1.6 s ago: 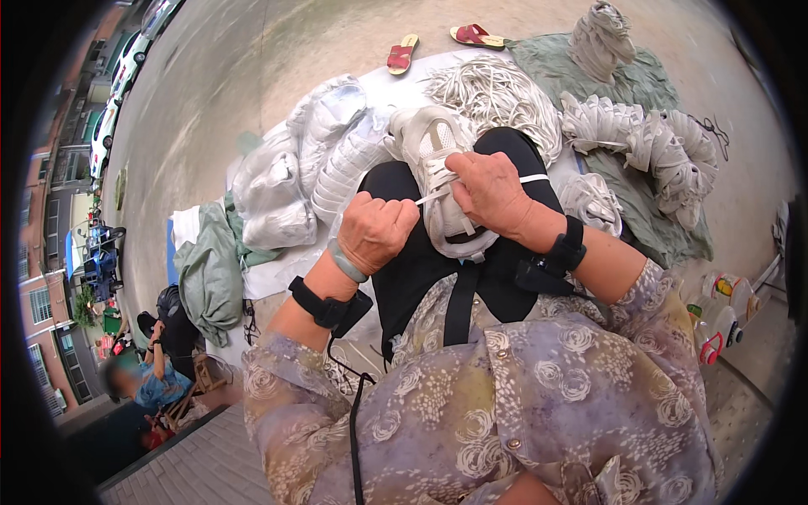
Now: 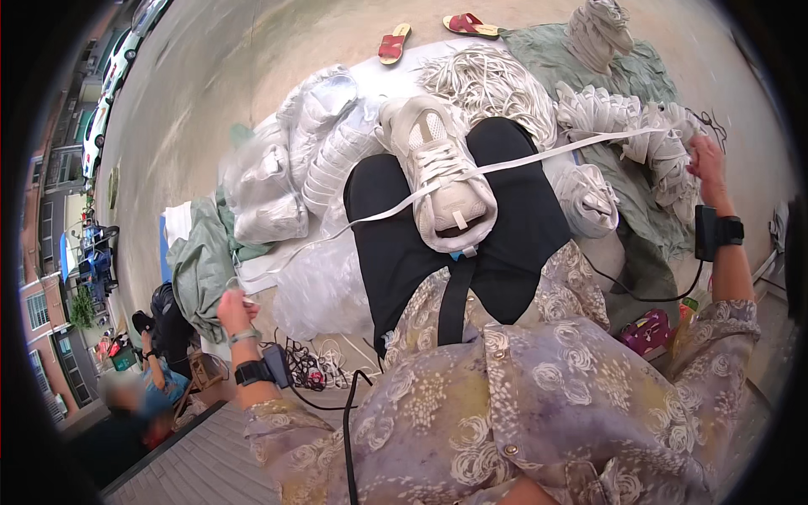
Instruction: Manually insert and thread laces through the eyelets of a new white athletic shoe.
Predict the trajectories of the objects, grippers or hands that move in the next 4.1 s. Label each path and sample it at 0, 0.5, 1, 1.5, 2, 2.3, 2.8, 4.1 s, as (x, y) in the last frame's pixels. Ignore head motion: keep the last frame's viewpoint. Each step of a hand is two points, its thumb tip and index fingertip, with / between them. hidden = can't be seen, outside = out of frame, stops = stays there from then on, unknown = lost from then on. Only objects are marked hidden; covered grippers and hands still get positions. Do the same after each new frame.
left hand: (237, 290)/(242, 292) (464, 217)/(465, 191) (463, 217)/(451, 177) (425, 196)/(432, 200) (405, 196)/(400, 195) (406, 184)/(403, 181) (406, 192)/(407, 181) (416, 177)/(418, 176)
right hand: (693, 137)/(690, 144) (477, 159)/(470, 163) (480, 164)/(482, 165) (473, 167)/(481, 167) (463, 211)/(456, 202) (454, 199)/(443, 187) (461, 207)/(448, 199) (454, 193)/(453, 192)

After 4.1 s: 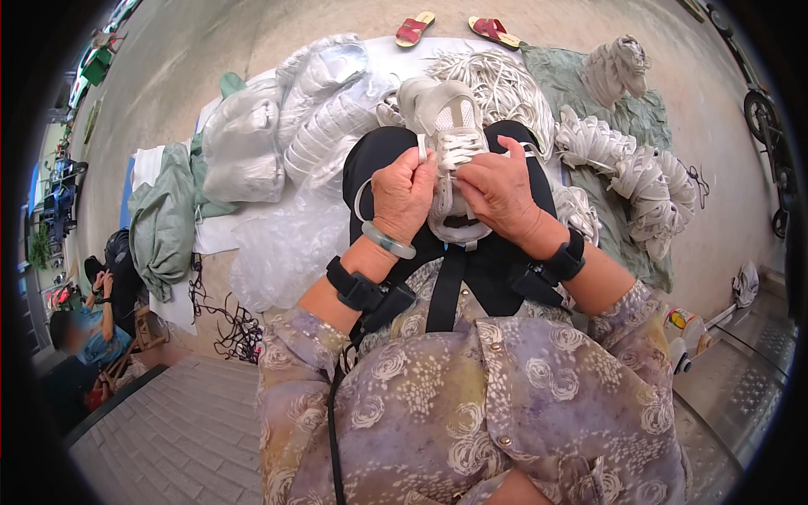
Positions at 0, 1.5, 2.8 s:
white flat shoelace: (458, 151) (485, 158) (464, 164)
left hand: (432, 159)/(432, 158) (480, 176)/(478, 168) (392, 213)/(382, 203)
right hand: (467, 184)/(466, 183) (495, 183)/(493, 164) (507, 198)/(511, 179)

